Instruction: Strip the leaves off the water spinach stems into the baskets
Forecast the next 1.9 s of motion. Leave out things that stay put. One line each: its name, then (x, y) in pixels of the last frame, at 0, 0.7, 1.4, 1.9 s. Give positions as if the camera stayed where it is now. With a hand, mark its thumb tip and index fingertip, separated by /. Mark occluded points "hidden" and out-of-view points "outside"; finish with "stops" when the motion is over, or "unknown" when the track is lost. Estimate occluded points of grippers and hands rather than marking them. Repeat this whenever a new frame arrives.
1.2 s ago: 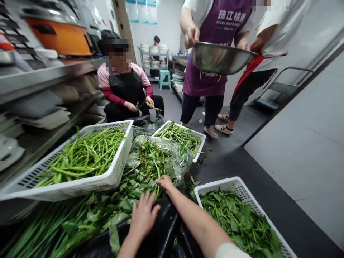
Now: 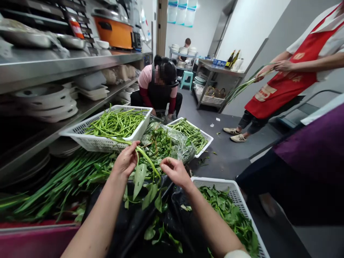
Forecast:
leafy water spinach stem: (143, 155) (144, 161) (150, 164) (154, 166)
left hand: (136, 143)/(138, 142) (130, 149)/(129, 151) (145, 159)/(146, 160) (152, 161)/(154, 158)
right hand: (160, 164)/(161, 167) (176, 159)/(178, 164) (158, 175)/(160, 179) (213, 185)/(214, 184)

